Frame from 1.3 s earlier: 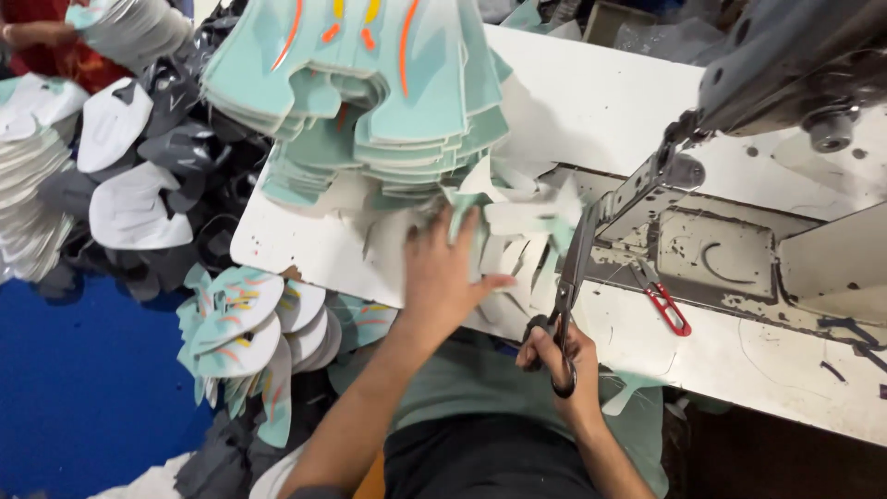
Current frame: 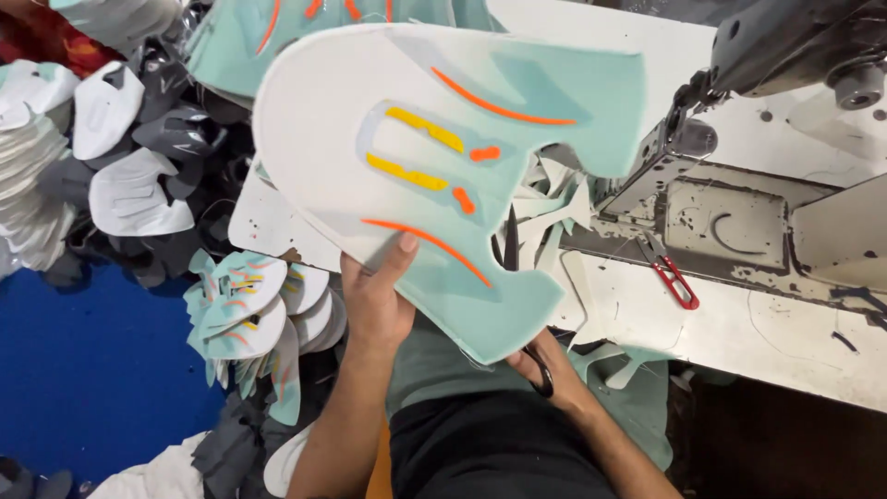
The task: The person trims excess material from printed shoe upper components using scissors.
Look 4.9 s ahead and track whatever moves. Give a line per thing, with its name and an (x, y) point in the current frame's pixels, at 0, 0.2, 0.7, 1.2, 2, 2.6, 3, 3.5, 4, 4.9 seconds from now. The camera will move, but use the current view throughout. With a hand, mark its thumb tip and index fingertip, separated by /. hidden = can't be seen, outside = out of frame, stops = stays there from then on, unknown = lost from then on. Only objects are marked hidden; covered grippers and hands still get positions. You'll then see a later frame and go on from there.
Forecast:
large black-handled scissors: (518, 298) (522, 310) (528, 284) (527, 284) (541, 283) (538, 292) (535, 293) (528, 292) (512, 300) (527, 293)
white and mint shoe upper with orange and yellow marks: (437, 166) (432, 156) (459, 179) (452, 169) (491, 202) (513, 206) (513, 214) (509, 223) (503, 236) (515, 243)
left hand: (414, 244)/(393, 207) (415, 233)/(399, 206) (444, 249)/(440, 226) (442, 244)/(438, 223) (463, 262)/(463, 235) (442, 231)/(427, 193) (443, 236)/(427, 189) (443, 246)/(432, 196) (449, 214)/(424, 166) (453, 220)/(447, 198)
right hand: (508, 351)/(502, 317) (512, 362)/(496, 314) (513, 347)/(511, 325) (511, 353)/(503, 331) (521, 333)/(523, 331) (537, 346)/(532, 341) (528, 344)/(528, 343) (521, 341)/(527, 343) (509, 353)/(494, 337) (508, 335)/(514, 343)

